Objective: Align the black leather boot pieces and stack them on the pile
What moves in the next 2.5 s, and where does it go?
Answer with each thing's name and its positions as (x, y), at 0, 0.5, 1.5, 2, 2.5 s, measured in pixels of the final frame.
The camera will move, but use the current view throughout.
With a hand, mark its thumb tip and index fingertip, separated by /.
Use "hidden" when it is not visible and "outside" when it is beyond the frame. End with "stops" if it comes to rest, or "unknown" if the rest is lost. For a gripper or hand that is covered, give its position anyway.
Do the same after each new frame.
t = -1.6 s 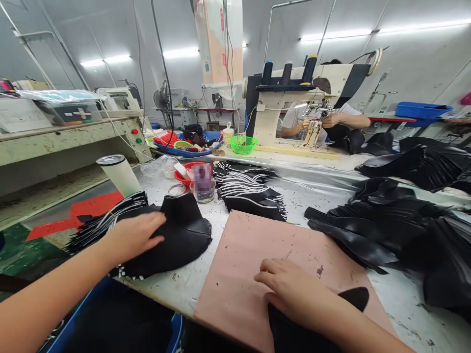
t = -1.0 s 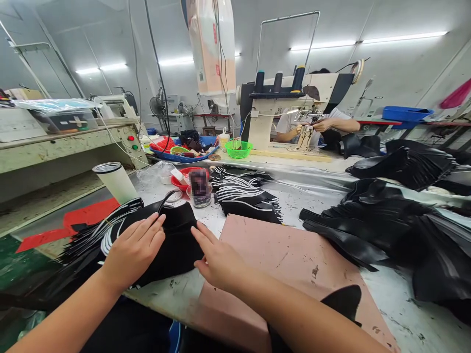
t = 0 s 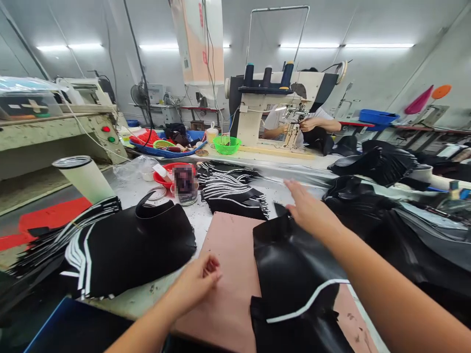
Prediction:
black leather boot heel section: (294, 333) (294, 333) (294, 333) (294, 333) (289, 312)
large black leather boot panel: (293, 267) (287, 249) (280, 244) (279, 247) (280, 249)
left hand: (225, 275)/(220, 272) (254, 273)/(250, 276) (252, 270)/(250, 271) (246, 261)/(244, 264) (254, 273)/(249, 279)
right hand: (290, 210)/(281, 193) (274, 286)/(258, 285) (257, 285)/(255, 295) (326, 248)/(333, 251) (307, 343)/(291, 328)

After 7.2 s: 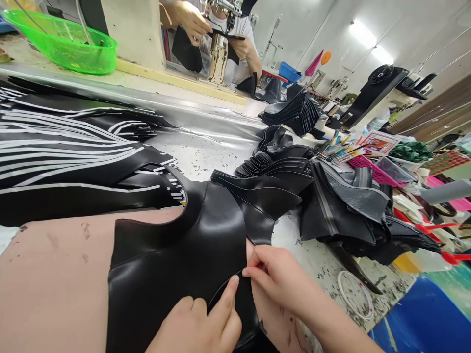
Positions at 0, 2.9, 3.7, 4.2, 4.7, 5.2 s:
large black leather boot panel: (177, 265) (208, 126) stops

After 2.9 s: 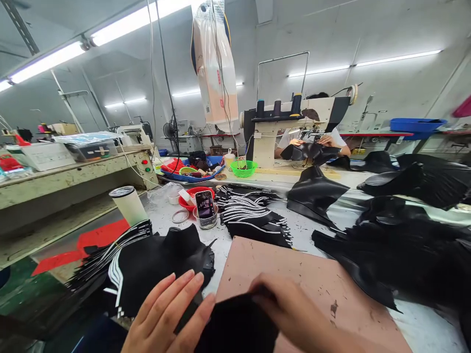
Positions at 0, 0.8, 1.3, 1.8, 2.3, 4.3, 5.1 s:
large black leather boot panel: (235, 326) (290, 291) (294, 302) (301, 321) (304, 315) (299, 306) (266, 274)
narrow black leather strip: hidden hidden hidden hidden hidden (259, 218) (249, 224)
right hand: (260, 295)/(247, 290) outside/(241, 318) outside/(250, 344) outside outside outside (247, 215)/(248, 212)

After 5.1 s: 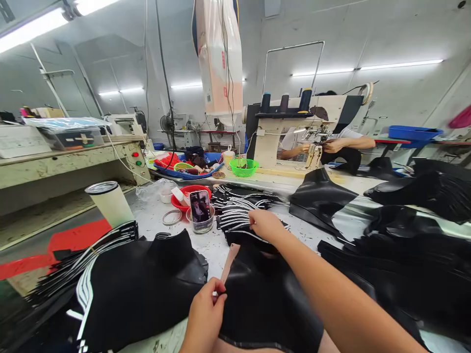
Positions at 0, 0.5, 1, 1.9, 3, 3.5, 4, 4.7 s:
large black leather boot panel: (269, 294) (270, 284) stops
narrow black leather strip: (250, 233) outside outside hidden outside outside outside outside
curved black leather heel piece: (353, 267) (353, 267) (353, 267) (353, 267) (353, 267) (353, 267) (378, 271) outside
left hand: (222, 293)/(225, 294) outside unknown
right hand: (249, 222)/(250, 218) outside outside outside outside unknown

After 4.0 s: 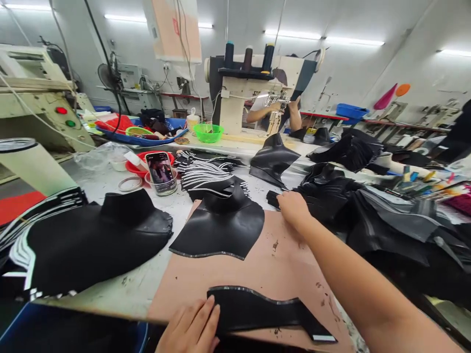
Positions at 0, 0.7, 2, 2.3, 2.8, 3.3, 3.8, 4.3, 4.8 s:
narrow black leather strip: (265, 311) (254, 335) (253, 334) (252, 334) (258, 334) (273, 333) (281, 329) (292, 331) (294, 334)
curved black leather heel piece: (298, 208) (296, 289) (271, 312) (267, 313) (267, 297) (263, 289) (255, 289) stops
left hand: (215, 329)/(221, 309) (206, 347)/(218, 332) (217, 345)/(225, 322) (227, 336)/(232, 302) (238, 349)/(245, 298) (251, 348)/(255, 302) outside/(271, 310) outside/(291, 315) (287, 350)/(291, 314)
right hand: (275, 206)/(276, 199) (257, 269)/(253, 272) (234, 294)/(242, 286) (237, 288)/(247, 284) (297, 308)/(283, 268) (288, 293)/(281, 260) (292, 294)/(283, 267) (315, 315)/(311, 298) (326, 318)/(311, 313)

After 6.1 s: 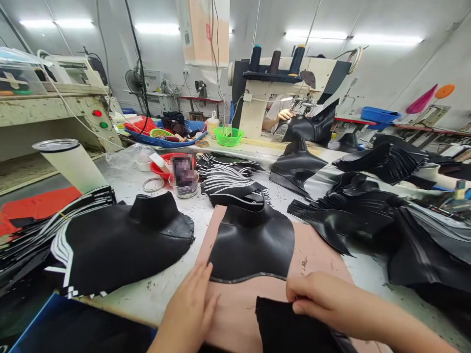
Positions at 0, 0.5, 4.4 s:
large black leather boot panel: (252, 245) (263, 254) (263, 242)
curved black leather heel piece: (309, 338) (258, 335) (291, 286)
left hand: (213, 290)/(214, 267) outside/(232, 337) unknown
right hand: (297, 308)/(297, 316) (250, 315)/(253, 321) (308, 268)/(312, 267)

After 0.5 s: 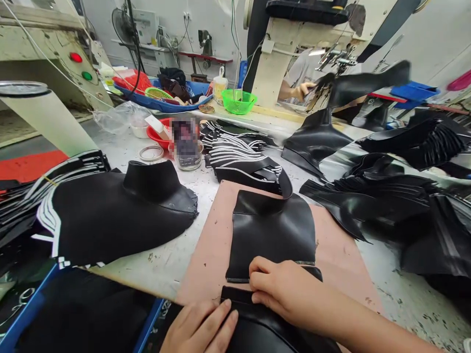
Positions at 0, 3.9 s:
large black leather boot panel: (272, 233) (271, 221)
curved black leather heel piece: (265, 316) (298, 266)
right hand: (255, 294)/(259, 300) (317, 249)/(323, 249)

